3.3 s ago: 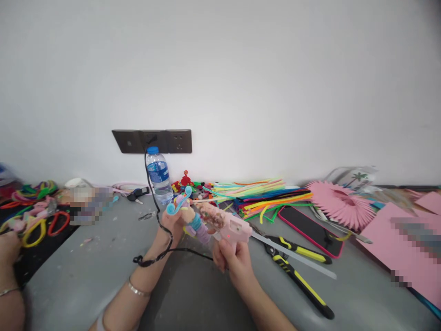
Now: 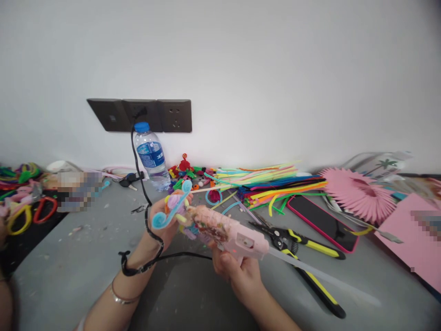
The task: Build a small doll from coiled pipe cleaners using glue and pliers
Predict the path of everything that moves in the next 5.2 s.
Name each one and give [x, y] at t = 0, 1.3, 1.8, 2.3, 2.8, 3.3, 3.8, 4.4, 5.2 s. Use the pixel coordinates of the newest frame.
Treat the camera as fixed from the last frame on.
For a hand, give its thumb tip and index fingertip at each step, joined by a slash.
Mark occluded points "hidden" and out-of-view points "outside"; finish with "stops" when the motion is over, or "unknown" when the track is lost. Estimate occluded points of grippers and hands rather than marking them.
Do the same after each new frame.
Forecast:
pastel pipe cleaner doll: [182, 219] [184, 208] [191, 207] [197, 215] [199, 215] [202, 215] [209, 245] [207, 250] [202, 239]
pink hot glue gun: [233, 235] [236, 232] [243, 211] [41, 217] [95, 231] [101, 233] stops
black and yellow pliers: [294, 248] [294, 248] [294, 248] [294, 248] [294, 248] [294, 248] [289, 244] [314, 284] [268, 223]
left hand: [182, 210]/[185, 201] [176, 208]/[174, 193] [187, 199]/[185, 191] [197, 208]/[195, 201] [200, 210]/[195, 202] [198, 209]/[197, 199] [202, 236]/[209, 219] [193, 235]/[205, 221] [188, 223]/[200, 212]
right hand: [220, 254]/[206, 249] [221, 243]/[214, 233] [250, 237]/[215, 233] [29, 260]/[67, 205] [104, 243]/[105, 215] [222, 274]/[215, 270] [289, 261]/[297, 263] [305, 287]/[304, 299] [249, 235]/[236, 239]

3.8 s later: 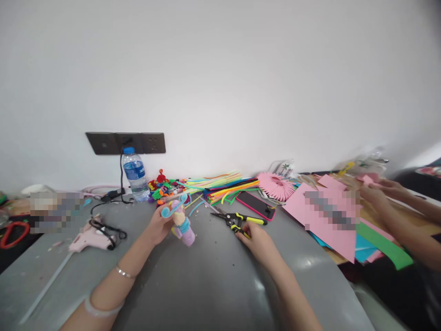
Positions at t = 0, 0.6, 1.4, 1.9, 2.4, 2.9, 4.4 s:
black and yellow pliers: [238, 222] [245, 237] [214, 201] [214, 213] [214, 215] stops
left hand: [174, 213]/[180, 208] [169, 212]/[178, 208] [165, 206]/[174, 204] [169, 210]/[176, 207] stops
right hand: [238, 233]/[243, 234] [239, 237]/[243, 250] [201, 207]/[198, 217] [199, 217]/[197, 226] [197, 219]/[196, 225] [197, 219]/[195, 226] [196, 221]/[193, 224]

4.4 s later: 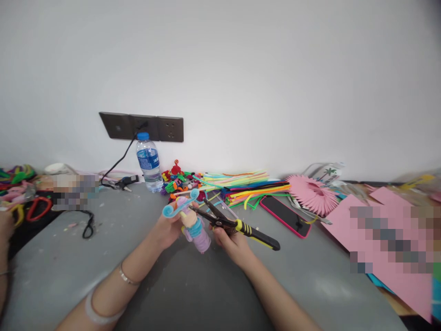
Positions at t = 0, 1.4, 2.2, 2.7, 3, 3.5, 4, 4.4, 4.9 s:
black and yellow pliers: [234, 225] [230, 232] stops

